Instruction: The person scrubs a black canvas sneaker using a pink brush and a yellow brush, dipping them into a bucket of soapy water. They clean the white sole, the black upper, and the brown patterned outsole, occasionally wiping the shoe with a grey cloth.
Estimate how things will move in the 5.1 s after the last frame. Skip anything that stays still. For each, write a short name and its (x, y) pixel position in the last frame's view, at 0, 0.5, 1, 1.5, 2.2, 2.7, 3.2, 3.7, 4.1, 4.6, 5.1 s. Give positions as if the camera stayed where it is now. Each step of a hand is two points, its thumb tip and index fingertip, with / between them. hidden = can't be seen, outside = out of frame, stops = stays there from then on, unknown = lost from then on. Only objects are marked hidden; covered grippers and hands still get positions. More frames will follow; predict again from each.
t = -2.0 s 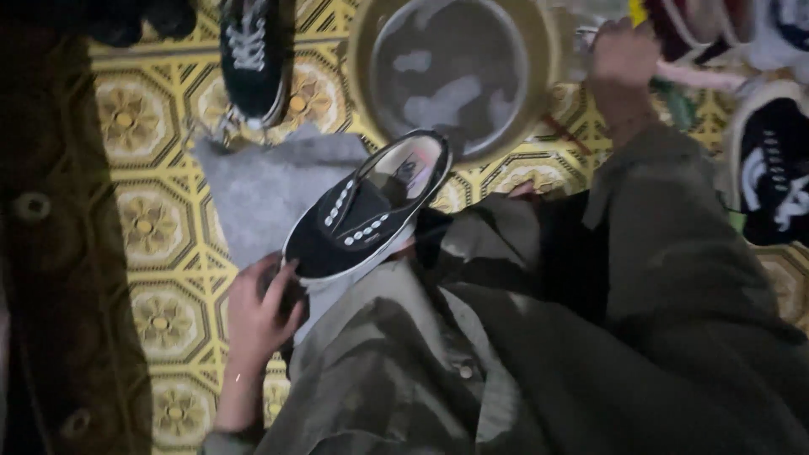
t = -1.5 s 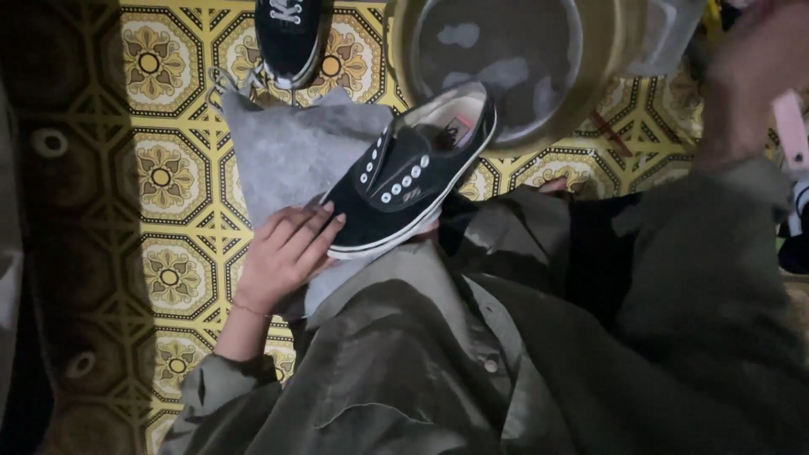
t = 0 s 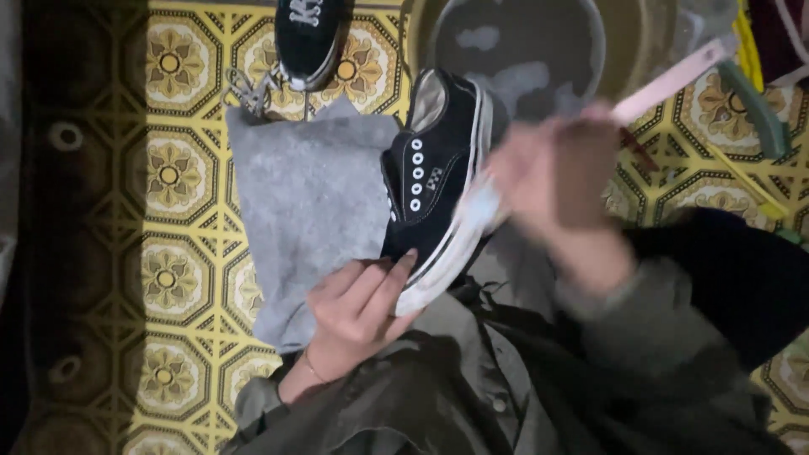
black canvas sneaker without laces: (436, 187) (440, 181) (439, 166) (433, 181) (422, 178) (418, 180) (421, 180) (428, 185) (426, 193) (438, 122) (418, 175)
pink long-handled brush: (607, 124) (560, 150) (566, 162) (569, 132) (577, 97) (537, 121) (584, 67) (607, 66) (569, 103) (584, 91) outside
left hand: (424, 299)/(416, 255) (428, 276)/(412, 244) (423, 265)/(396, 234) (419, 266)/(395, 241) (379, 270)/(357, 246) (380, 268)/(358, 241) (375, 270)/(357, 245) (361, 276)/(358, 239) (350, 252)/(363, 225) (361, 181)/(344, 165) (356, 215)/(328, 209)
right hand: (515, 140)/(535, 167) (464, 181)/(485, 187) (461, 193)/(466, 206) (499, 133)/(509, 159) (503, 109)/(497, 110) (475, 134)/(476, 146) (516, 72)/(504, 74) (531, 45)/(537, 66) (505, 113)/(514, 120) (563, 54)/(552, 29) outside/(804, 9)

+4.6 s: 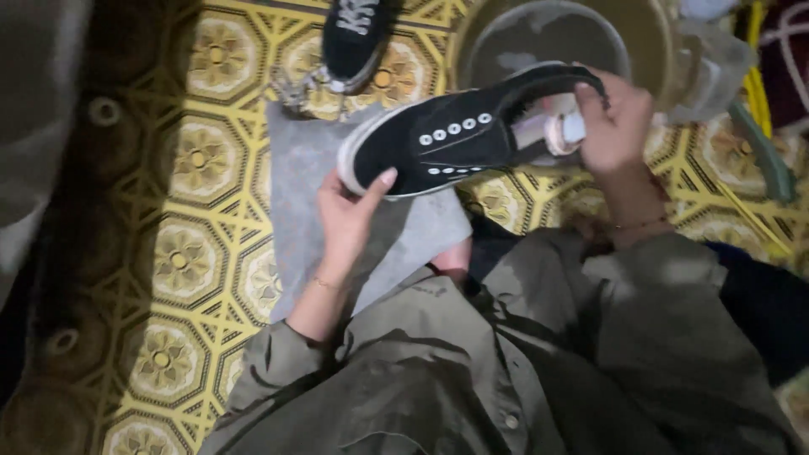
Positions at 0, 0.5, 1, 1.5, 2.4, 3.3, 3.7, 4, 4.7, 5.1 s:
black canvas sneaker without laces: (465, 136) (443, 180) (457, 195) (460, 195) (463, 196) (478, 195) (463, 174) (480, 197) (490, 208) (465, 205)
pink long-handled brush: (600, 126) outside (754, 153) (727, 171) (764, 174) (782, 69) (774, 120) (700, 119) (673, 140) (680, 237)
left hand: (387, 179)/(372, 164) (380, 209)/(356, 198) (383, 228)/(374, 209) (386, 241)/(381, 214) (400, 253)/(384, 216) (418, 249)/(413, 203) (412, 234)/(395, 178) (425, 252)/(424, 207) (429, 248)/(441, 211) (409, 260)/(400, 218)
right hand: (584, 91)/(577, 69) (768, 64)/(797, 85) (682, 121)/(707, 125) (677, 165)/(677, 163) (722, 151)/(735, 153) (682, 55)/(680, 70) (709, 86)/(704, 97) (650, 78)/(648, 106) (608, 103)/(613, 147) (599, 235)/(604, 232)

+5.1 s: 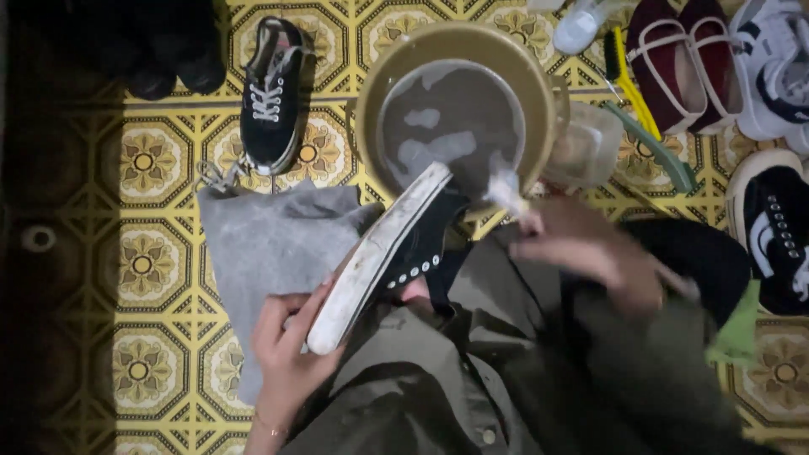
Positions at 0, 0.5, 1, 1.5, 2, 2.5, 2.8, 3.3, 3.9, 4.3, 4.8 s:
black canvas sneaker without laces: (386, 255) (384, 257) (406, 257) (402, 255) (405, 261) (401, 261) (403, 263) (400, 261) (400, 258) stops
pink long-handled brush: (588, 240) (554, 353) (534, 135) (513, 125) (491, 146) (474, 170) (480, 155) (468, 155) (476, 152) (506, 121) (483, 153)
left hand: (344, 320)/(323, 284) (344, 325)/(313, 282) (364, 335)/(360, 287) (372, 338)/(364, 288) (383, 339)/(370, 288) (379, 333)/(370, 284) (378, 341)/(372, 285) stops
right hand: (520, 252)/(525, 248) (507, 365)/(500, 350) (480, 148)/(493, 165) (472, 135)/(475, 152) (453, 159)/(458, 170) (435, 191)/(438, 203) (435, 179)/(444, 190) (430, 182)/(447, 206) (436, 179)/(445, 198) (461, 138)/(472, 159) (432, 177)/(448, 193)

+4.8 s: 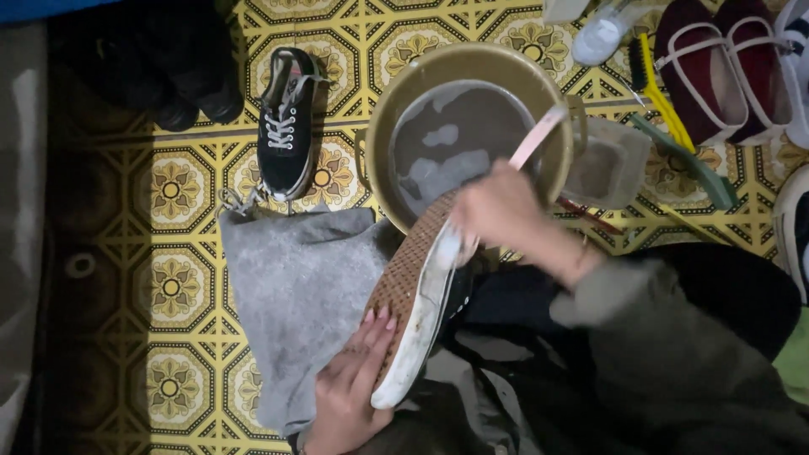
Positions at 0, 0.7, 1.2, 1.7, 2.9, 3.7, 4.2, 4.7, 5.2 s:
pink long-handled brush: (506, 179) (546, 150) (478, 230) (489, 219) (497, 216) (475, 253) (482, 249) (489, 211) (467, 256)
left hand: (397, 382)/(389, 324) (394, 382)/(388, 328) (398, 371)/(392, 319) (392, 372)/(387, 319) (398, 365)/(395, 318) (396, 365)/(389, 312) (394, 362)/(384, 316) (389, 366)/(380, 316) (393, 361)/(387, 311)
right hand: (454, 205)/(471, 221) (492, 161)/(501, 177) (436, 241)/(445, 264) (440, 255)/(448, 260) (448, 247)/(459, 265) (428, 276)/(441, 290) (426, 278)/(442, 288) (446, 232)/(449, 243) (417, 282)/(429, 297)

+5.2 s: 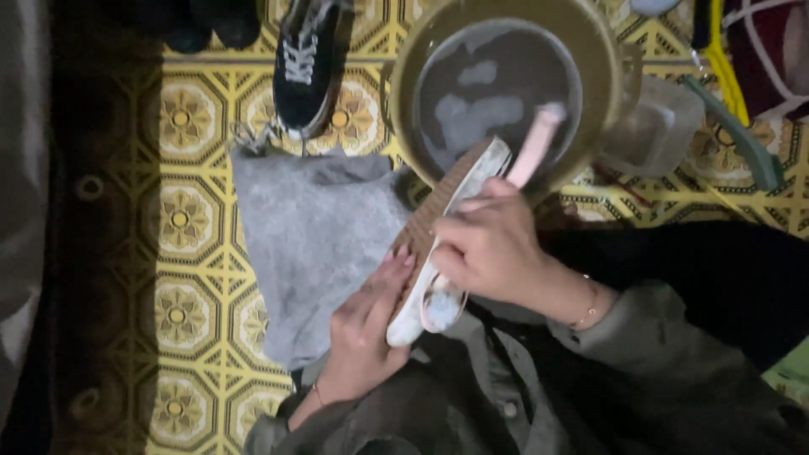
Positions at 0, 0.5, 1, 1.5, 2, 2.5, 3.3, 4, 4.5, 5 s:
black canvas sneaker without laces: (436, 238) (444, 246) (439, 248) (445, 251) (462, 244) (453, 247) (457, 239) (450, 244) (456, 237) (450, 224)
pink long-handled brush: (498, 212) (539, 157) (516, 176) (540, 157) (579, 112) (552, 160) (614, 113) (563, 155) (594, 117) (512, 211)
left hand: (411, 316)/(409, 265) (412, 321)/(413, 269) (411, 321)/(411, 274) (413, 329)/(412, 273) (417, 328)/(414, 272) (420, 329)/(417, 275) (413, 323)/(410, 269) (418, 328)/(415, 274) (416, 320)/(414, 268) (427, 310)/(426, 253)
right hand: (441, 237)/(452, 254) (486, 176)/(492, 200) (463, 202)/(477, 218) (482, 176)/(491, 202) (520, 127)/(521, 135) (497, 170)/(500, 184) (553, 119)/(552, 125) (501, 175)/(502, 187) (533, 128)/(532, 143) (448, 244)/(461, 253)

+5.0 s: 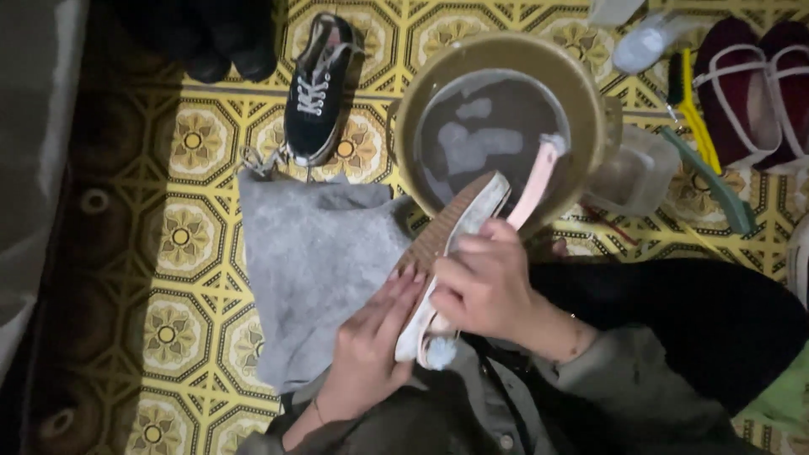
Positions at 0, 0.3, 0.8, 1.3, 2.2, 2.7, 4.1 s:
pink long-handled brush: (499, 246) (506, 249) (556, 196) (500, 248) (513, 241) (544, 196) (527, 217)
left hand: (416, 337)/(418, 281) (428, 338)/(422, 276) (414, 335)/(417, 284) (431, 332)/(423, 290) (433, 336)/(431, 292) (423, 332)/(430, 288) (415, 323)/(392, 270)
right hand: (439, 274)/(451, 283) (438, 278)/(448, 285) (500, 207)/(497, 216) (427, 283)/(435, 287) (434, 275)/(457, 291) (493, 205)/(492, 224) (443, 247)/(457, 252)

